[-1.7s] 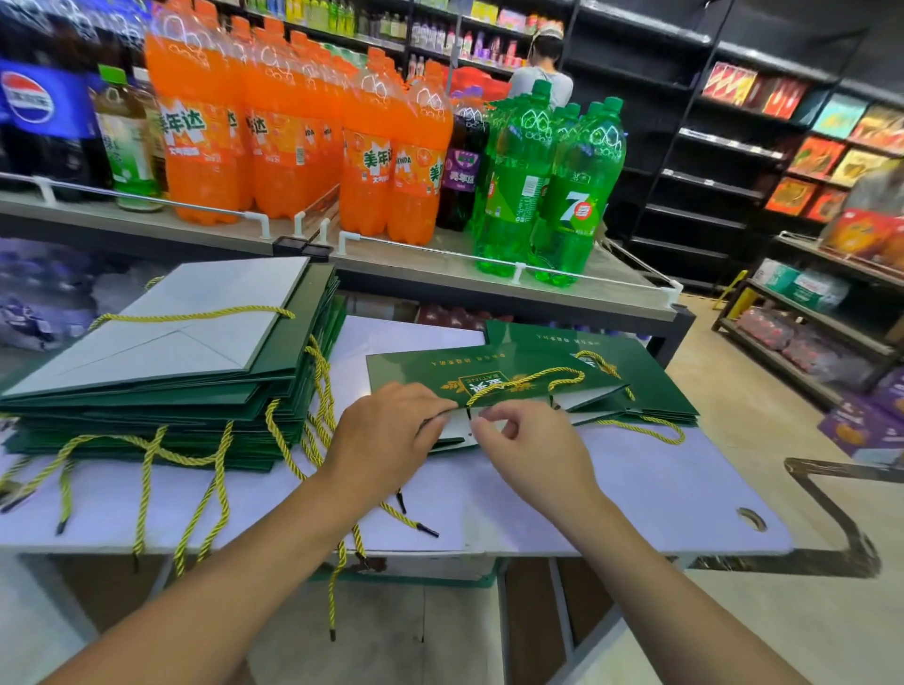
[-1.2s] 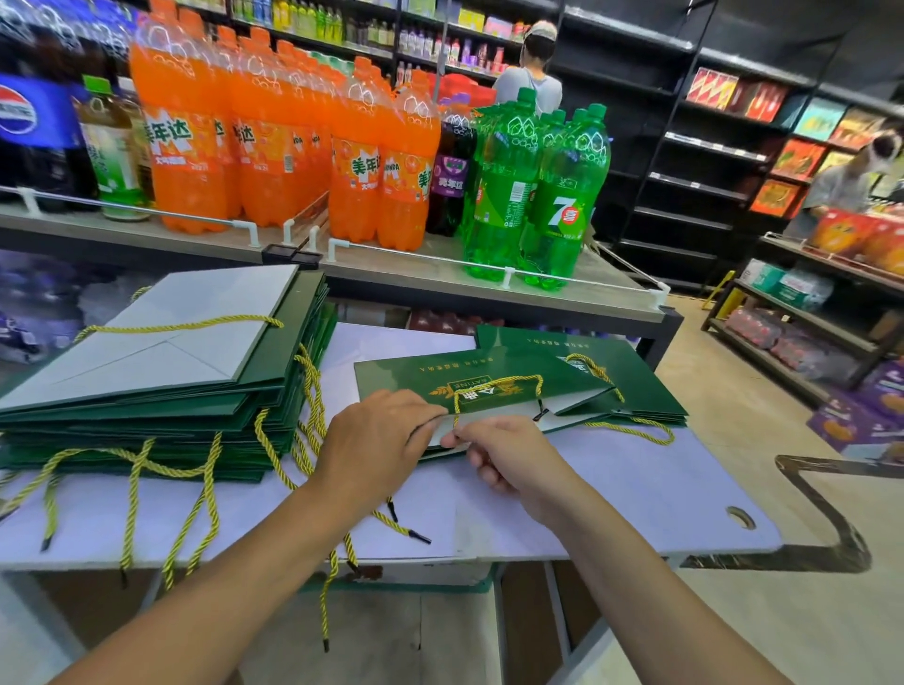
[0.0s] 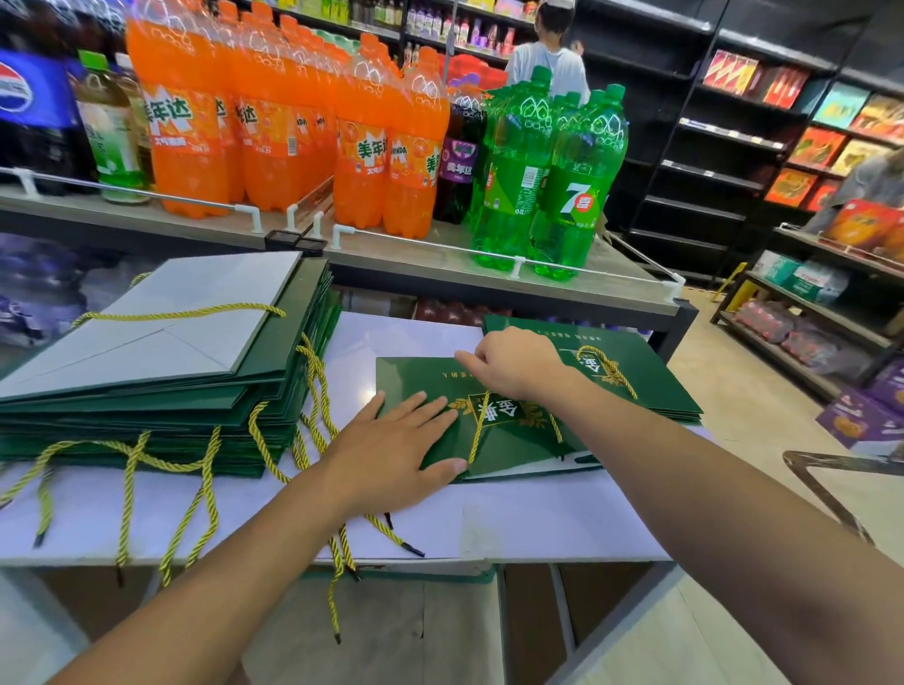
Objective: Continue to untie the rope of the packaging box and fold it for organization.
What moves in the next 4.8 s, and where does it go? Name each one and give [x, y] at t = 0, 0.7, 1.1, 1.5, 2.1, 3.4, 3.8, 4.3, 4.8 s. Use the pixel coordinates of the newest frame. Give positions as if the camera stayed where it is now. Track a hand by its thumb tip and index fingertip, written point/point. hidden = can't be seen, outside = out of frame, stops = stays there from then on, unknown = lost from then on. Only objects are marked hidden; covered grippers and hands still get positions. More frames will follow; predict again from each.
green paper gift bag with yellow rope handles: [487, 417] [501, 416] [501, 414] [520, 348] [481, 309] [500, 405] [522, 410] [509, 413] [498, 413]
left hand: [462, 457]/[456, 401] [463, 456]/[455, 400] [466, 455]/[473, 412] [526, 348]/[525, 301] [448, 208]/[465, 222] [493, 473]/[513, 446] [502, 415]/[504, 412] [455, 375]/[467, 354] [529, 480]/[530, 429]
right hand: [460, 348]/[500, 372] [522, 346]/[537, 347] [607, 423]/[622, 405] [647, 283]/[668, 245] [575, 276]/[563, 241] [573, 419]/[587, 400] [517, 455]/[507, 454] [563, 416]/[558, 406] [568, 449]/[583, 465]

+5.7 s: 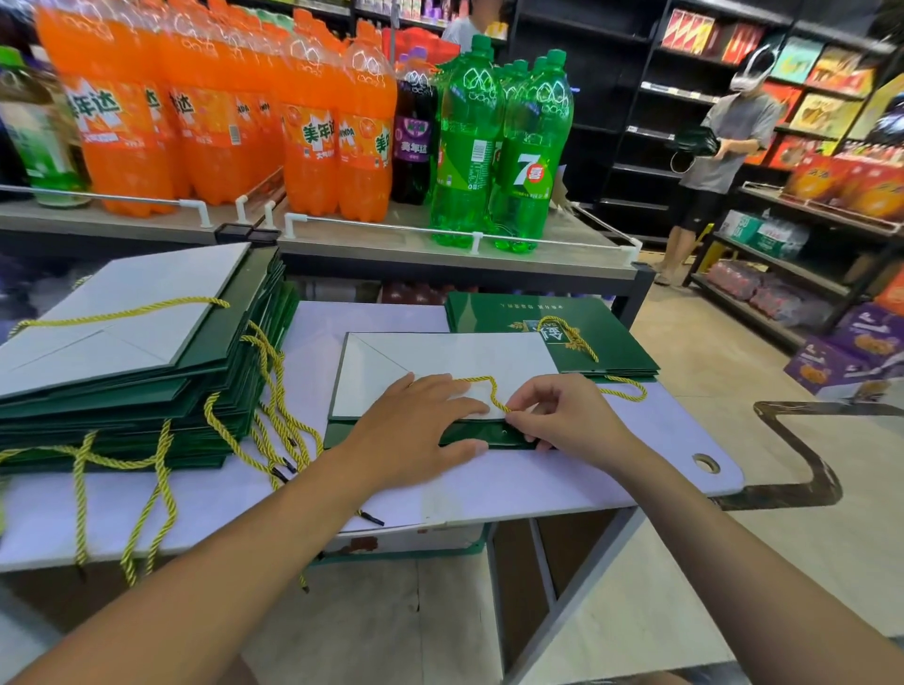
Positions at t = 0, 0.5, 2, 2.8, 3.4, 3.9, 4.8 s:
green paper gift bag with yellow rope handles: [452, 388] [449, 385] [439, 384] [438, 377] [442, 376] [438, 377] [456, 405]
left hand: [484, 439]/[486, 400] [480, 424]/[484, 394] [470, 405]/[474, 397] [462, 392]/[466, 398] [465, 393]/[468, 393] [466, 398]/[457, 359] [437, 453]/[411, 374]
right hand: [510, 416]/[513, 416] [506, 406]/[501, 397] [504, 394]/[489, 376] [491, 404]/[487, 419] [503, 412]/[504, 442] [499, 375]/[511, 380] [425, 380]/[422, 384]

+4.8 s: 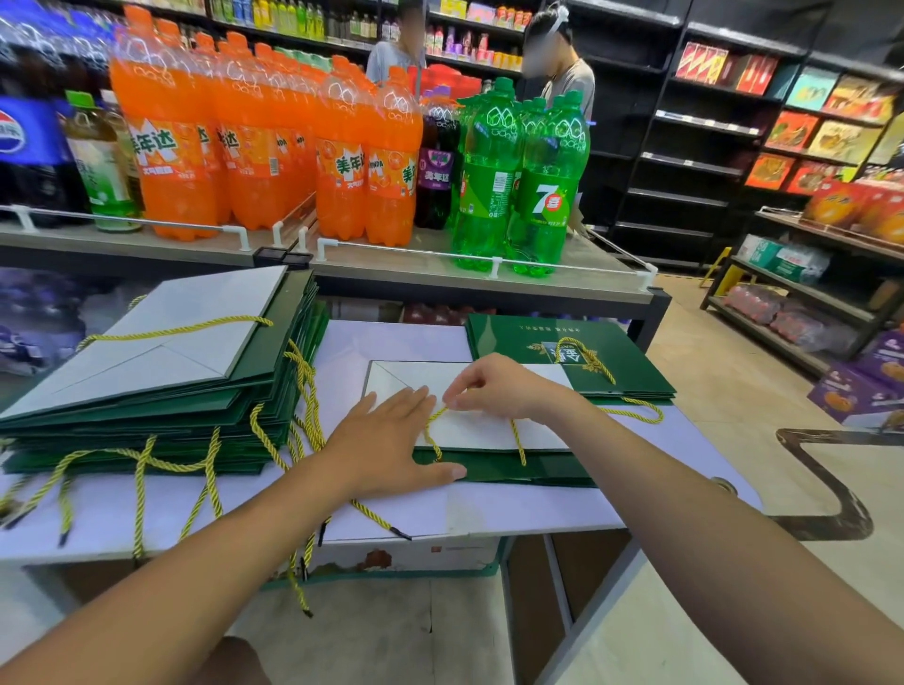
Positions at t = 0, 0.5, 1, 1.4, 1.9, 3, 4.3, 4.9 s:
green paper gift bag with yellow rope handles: [477, 422] [485, 419] [477, 415] [535, 331] [500, 451] [499, 454] [550, 310] [572, 349]
left hand: [460, 467]/[434, 391] [432, 426]/[421, 379] [377, 396]/[400, 386] [373, 307]/[400, 301] [398, 397]/[389, 396] [471, 438]/[477, 401] [450, 304]/[451, 276] [503, 355]/[494, 335]
right hand: [448, 398]/[445, 401] [507, 364]/[498, 367] [585, 422]/[562, 402] [644, 344]/[630, 343] [594, 433]/[607, 423] [490, 442]/[507, 402] [620, 305]/[634, 290] [616, 353]/[627, 347]

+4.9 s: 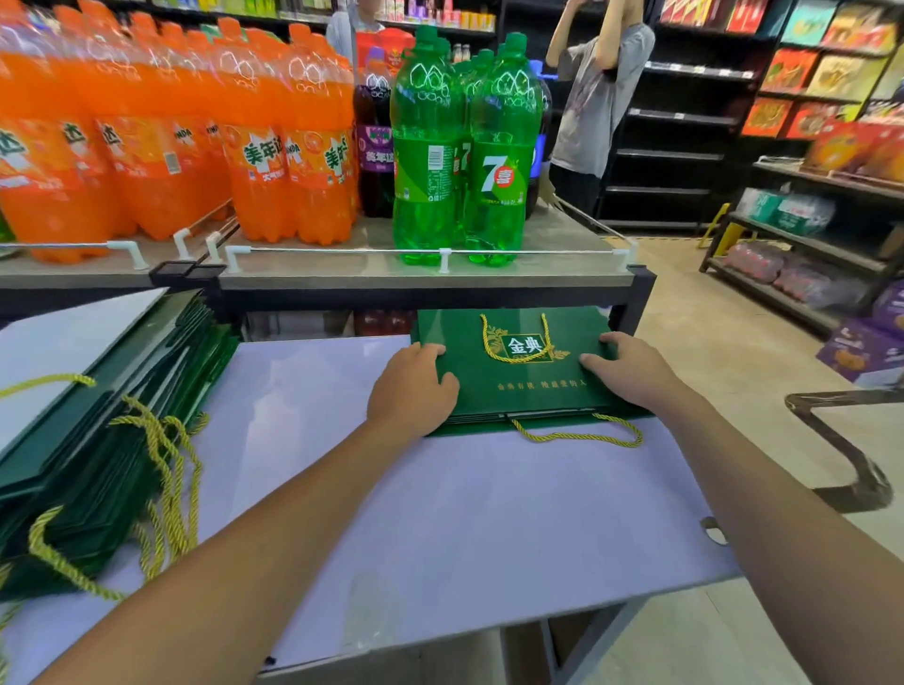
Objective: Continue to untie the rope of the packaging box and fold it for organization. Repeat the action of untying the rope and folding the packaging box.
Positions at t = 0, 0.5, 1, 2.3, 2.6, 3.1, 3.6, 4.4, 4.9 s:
green paper gift bag with yellow rope handles: [49, 374] [49, 374] [61, 383] [450, 372] [402, 410] [370, 417] [362, 420] stops
left hand: [445, 373]/[438, 347] [407, 371]/[415, 333] [114, 425]/[81, 339] [292, 557]/[347, 483] [237, 541]/[326, 486] [259, 507]/[300, 464] [370, 446]/[395, 429] [351, 432]/[363, 434] [356, 458]/[377, 442]
right hand: [586, 356]/[600, 345] [501, 380]/[513, 347] [406, 436]/[417, 400] [465, 436]/[462, 433] [446, 494]/[436, 539] [408, 481]/[409, 435] [420, 464]/[412, 425] [426, 457]/[437, 463] [483, 402]/[477, 442]

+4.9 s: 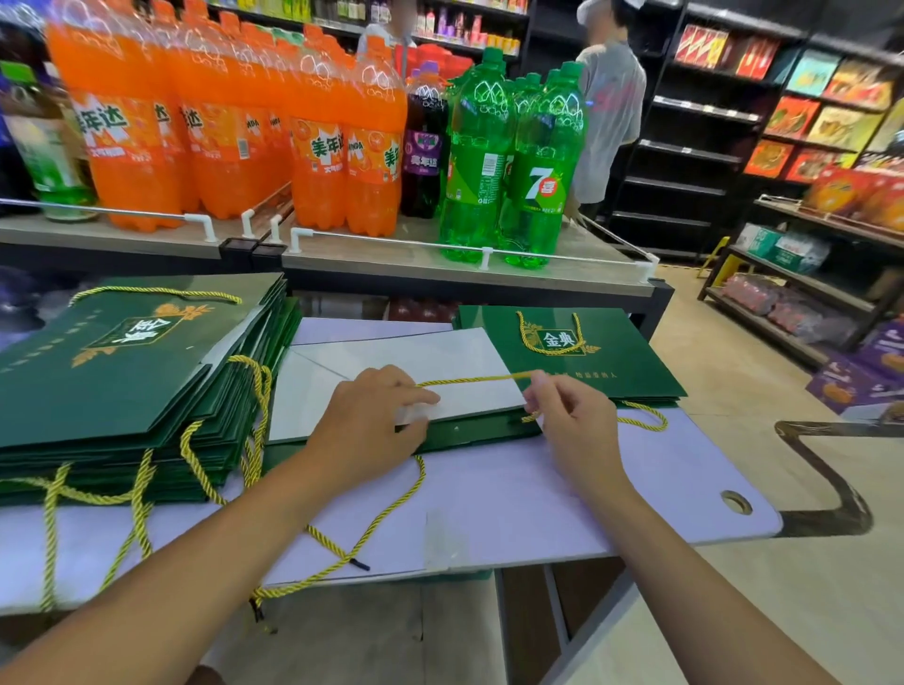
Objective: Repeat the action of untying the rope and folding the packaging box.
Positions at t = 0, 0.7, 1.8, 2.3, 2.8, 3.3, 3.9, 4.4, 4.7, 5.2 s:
green paper gift bag with yellow rope handles: [403, 391] [406, 409] [399, 404] [398, 401] [403, 397] [405, 398] [406, 400] [429, 414] stops
left hand: [424, 415]/[439, 406] [463, 470]/[454, 414] [459, 437]/[455, 426] [453, 417]/[452, 415] [443, 428]/[447, 413] [429, 421]/[439, 410] [455, 430]/[449, 391] [420, 464]/[396, 383] [421, 468]/[383, 382] [420, 470]/[382, 387]
right hand: [539, 375]/[532, 409] [489, 431]/[486, 418] [470, 426]/[449, 399] [502, 394]/[512, 399] [476, 423]/[466, 451] [476, 435]/[470, 461] [483, 396]/[504, 393] [480, 328]/[476, 337] [397, 388]/[416, 385] [393, 375]/[418, 385]

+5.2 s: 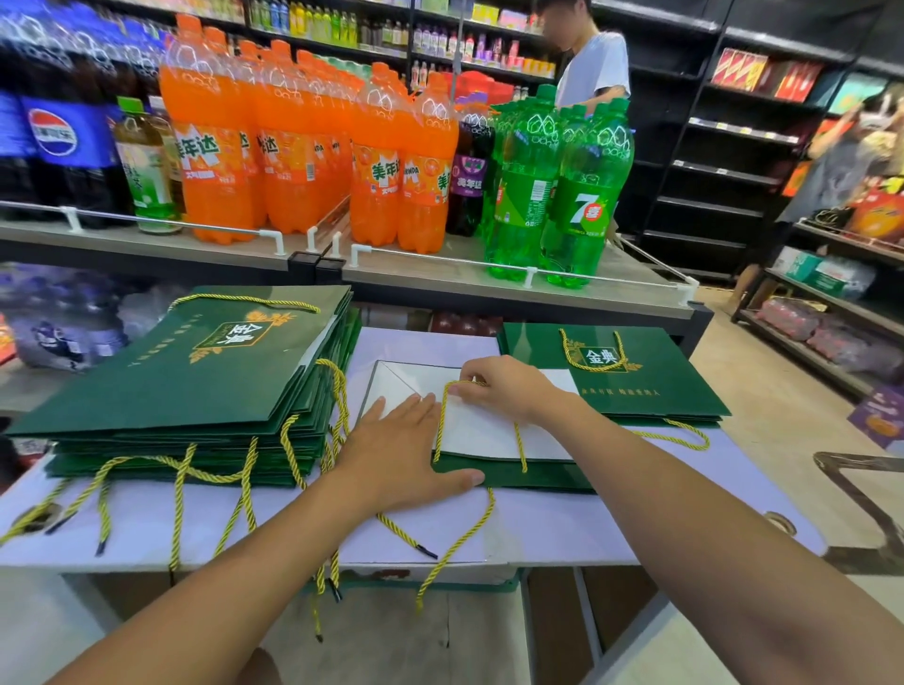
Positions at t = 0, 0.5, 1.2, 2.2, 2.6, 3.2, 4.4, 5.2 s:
green paper gift bag with yellow rope handles: [477, 424] [487, 423] [504, 403] [522, 261] [530, 393] [533, 415] [529, 412] [516, 412]
left hand: [478, 472]/[439, 394] [480, 473]/[433, 385] [493, 486]/[471, 382] [463, 275]/[491, 300] [521, 481]/[491, 512] [472, 450]/[486, 427] [477, 460]/[485, 427] [476, 442]/[471, 431]
right hand: [449, 384]/[471, 395] [522, 372]/[531, 363] [602, 418]/[595, 388] [608, 342]/[599, 322] [615, 402]/[610, 387] [568, 503]/[557, 488] [477, 411]/[479, 417] [494, 433]/[484, 438]

